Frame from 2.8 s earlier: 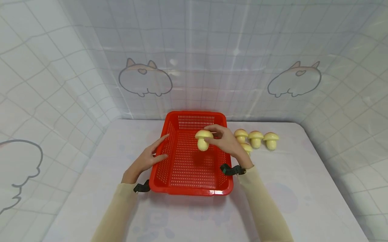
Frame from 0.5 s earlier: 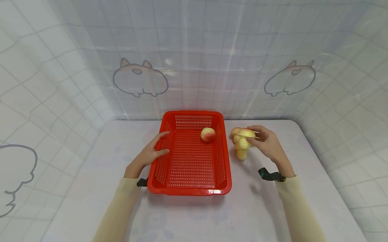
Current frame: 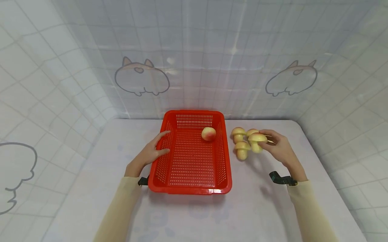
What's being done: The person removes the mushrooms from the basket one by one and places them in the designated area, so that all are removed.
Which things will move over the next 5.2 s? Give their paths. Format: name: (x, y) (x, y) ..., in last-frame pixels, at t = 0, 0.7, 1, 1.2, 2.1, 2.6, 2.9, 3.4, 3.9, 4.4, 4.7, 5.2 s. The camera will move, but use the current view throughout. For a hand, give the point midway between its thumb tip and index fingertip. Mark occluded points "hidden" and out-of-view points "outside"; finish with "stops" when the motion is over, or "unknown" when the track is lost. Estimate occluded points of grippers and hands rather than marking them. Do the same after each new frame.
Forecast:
yellow toy mushroom with reddish cap: (257, 142) (260, 152) (257, 154) (257, 155) (259, 150) stops
right hand: (255, 137) (258, 148) (257, 149) (257, 149) (256, 148) (257, 147) (256, 147) (257, 146) (259, 143) (250, 135) (238, 132) (219, 128)

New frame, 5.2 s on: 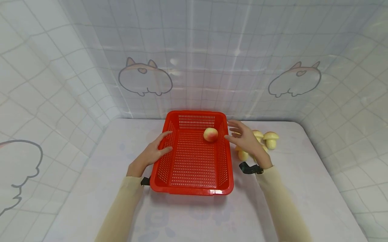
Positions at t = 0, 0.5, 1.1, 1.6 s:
right hand: (221, 129) (207, 126) (197, 126) (193, 125)

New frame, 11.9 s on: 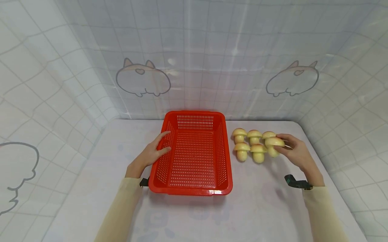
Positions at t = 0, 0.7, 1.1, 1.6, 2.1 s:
yellow toy mushroom with reddish cap: (274, 146) (278, 151) (278, 154) (276, 155) (275, 155)
right hand: (272, 142) (275, 147) (275, 150) stops

